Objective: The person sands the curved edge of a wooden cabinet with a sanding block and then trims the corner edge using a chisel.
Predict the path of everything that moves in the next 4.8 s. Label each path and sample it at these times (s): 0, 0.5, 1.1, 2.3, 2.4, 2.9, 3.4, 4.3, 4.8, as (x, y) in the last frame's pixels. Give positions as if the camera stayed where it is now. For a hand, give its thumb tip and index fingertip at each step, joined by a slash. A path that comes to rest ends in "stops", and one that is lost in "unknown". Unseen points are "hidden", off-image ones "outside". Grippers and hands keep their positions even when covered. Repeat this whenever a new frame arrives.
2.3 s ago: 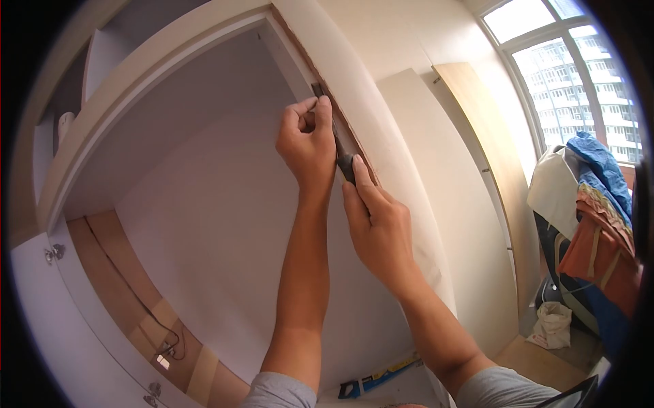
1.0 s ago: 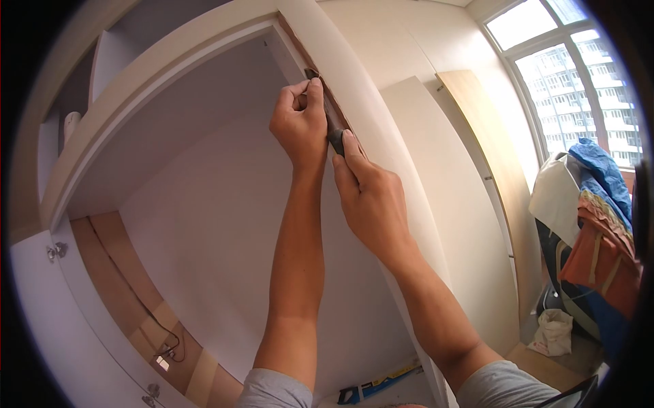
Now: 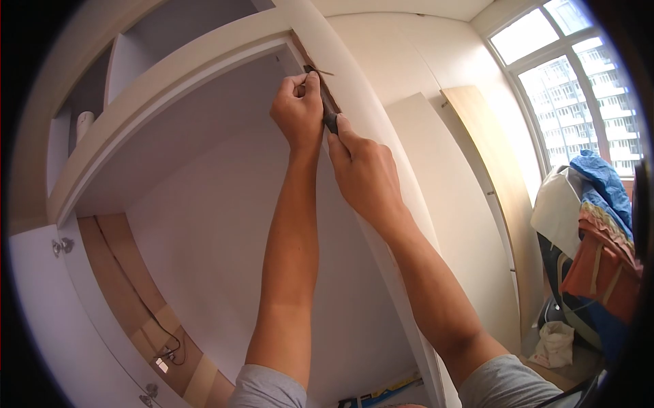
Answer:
chisel with black and yellow handle: (330, 118) (324, 102) (317, 87) (310, 85) (309, 83) (307, 89) (392, 114) (356, 80) (320, 73)
left hand: (314, 72)/(310, 78) (307, 60)/(303, 66) (301, 53)/(295, 53) (299, 51)/(292, 51) (296, 48)/(289, 48) (286, 51)/(289, 55) (301, 52)/(292, 44) (303, 54)/(295, 42) (312, 65)/(301, 45)
right hand: (335, 137)/(342, 121) (329, 119)/(336, 105) (321, 100)/(327, 93) (314, 97)/(320, 91) (312, 94)/(318, 88) (313, 99)/(322, 86) (401, 147)/(407, 118) (371, 99)/(363, 73) (331, 85)/(325, 65)

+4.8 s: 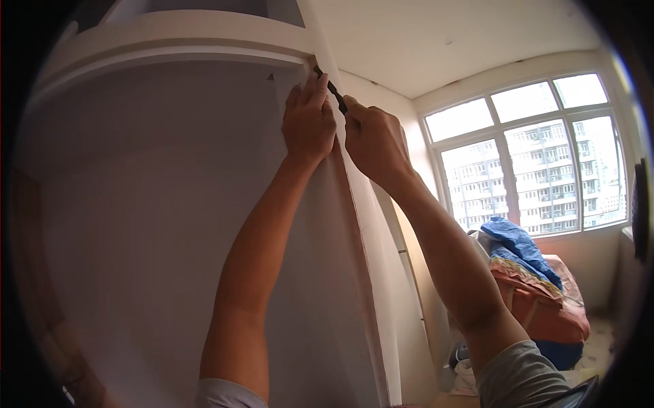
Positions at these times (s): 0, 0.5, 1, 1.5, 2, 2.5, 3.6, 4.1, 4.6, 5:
chisel with black and yellow handle: (342, 105) (332, 107) (330, 109) (340, 95) (345, 97) (342, 96) (340, 100) (336, 100) (353, 93) (382, 110)
left hand: (327, 95)/(324, 73) (326, 97)/(318, 74) (325, 96)/(317, 71) (327, 96)/(321, 70) (333, 94)/(323, 68) (332, 93)/(321, 68) (331, 94)/(321, 71) (331, 99)/(320, 67) (314, 78)/(308, 65) (310, 60)/(299, 56)
right hand: (352, 119)/(347, 100) (340, 121)/(339, 104) (336, 120)/(336, 105) (354, 103)/(348, 97) (358, 101)/(348, 92) (356, 102)/(347, 95) (349, 113)/(345, 98) (344, 116)/(342, 100) (358, 110)/(357, 88) (390, 119)/(386, 104)

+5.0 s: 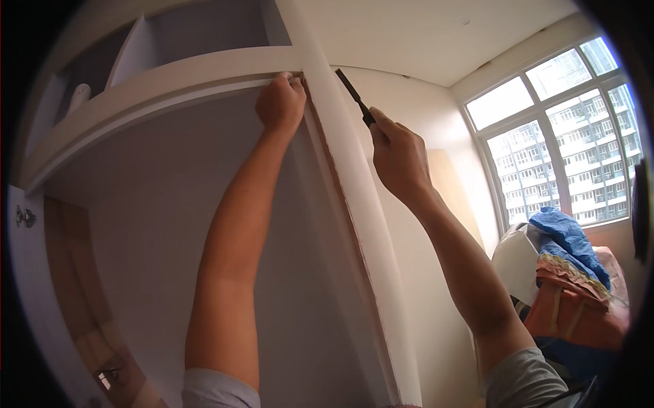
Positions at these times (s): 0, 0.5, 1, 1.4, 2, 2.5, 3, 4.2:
chisel with black and yellow handle: (367, 116) (383, 128) (364, 129) (330, 121) (324, 117) (323, 116) (322, 106) (324, 120)
left hand: (298, 78)/(289, 75) (290, 83)/(291, 72) (302, 97)/(302, 91) (319, 101)/(305, 92) (318, 99)/(304, 86) (319, 99)/(306, 87) (320, 94)/(308, 83) (314, 101)/(307, 93)
right hand: (376, 125)/(373, 108) (393, 137)/(389, 123) (374, 143)/(371, 119) (339, 137)/(335, 115) (328, 125)/(324, 113) (323, 132)/(323, 120) (321, 124)/(319, 110) (321, 134)/(325, 126)

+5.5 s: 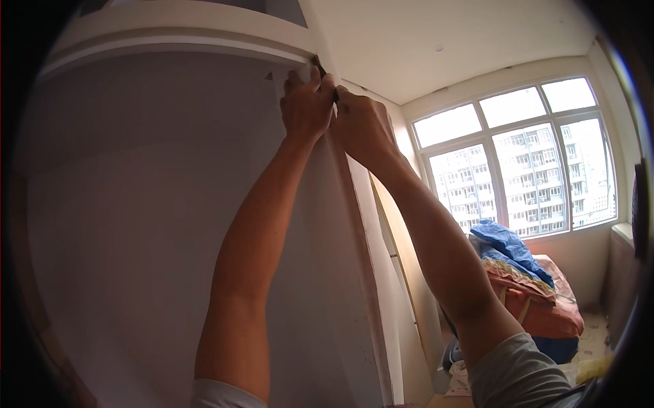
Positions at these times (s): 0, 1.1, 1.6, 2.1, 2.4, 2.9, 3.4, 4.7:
chisel with black and yellow handle: (334, 95) (383, 161) (369, 155) (362, 150) (358, 147) (356, 142) (359, 153) (348, 122)
left hand: (329, 75)/(316, 69) (331, 101)/(325, 84) (338, 113)/(331, 100) (347, 112)/(328, 95) (344, 108)/(328, 93) (342, 104)/(329, 93) (342, 109)/(329, 92) (335, 88)/(323, 77)
right hand: (343, 105)/(339, 98) (390, 177)/(388, 156) (378, 169)/(374, 148) (370, 166)/(368, 145) (367, 163)/(365, 142) (362, 161)/(363, 136) (362, 169)/(364, 143) (352, 139)/(354, 117)

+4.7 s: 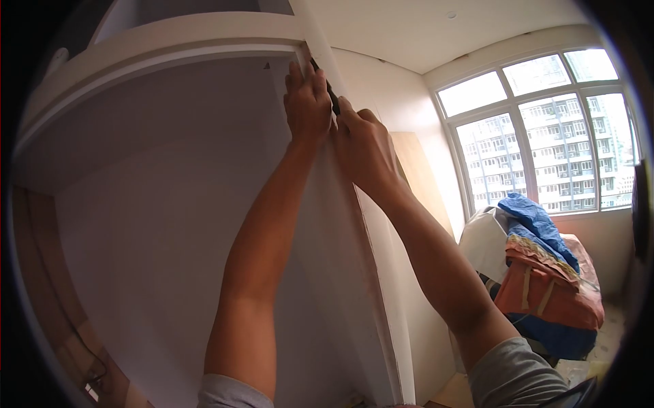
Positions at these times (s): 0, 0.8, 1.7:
chisel with black and yellow handle: (335, 105) (408, 157) (387, 225)
left hand: (322, 72)/(312, 61) (320, 95)/(314, 72) (359, 204)/(347, 177)
right hand: (340, 122)/(343, 98) (416, 170)/(410, 158) (392, 240)/(395, 214)

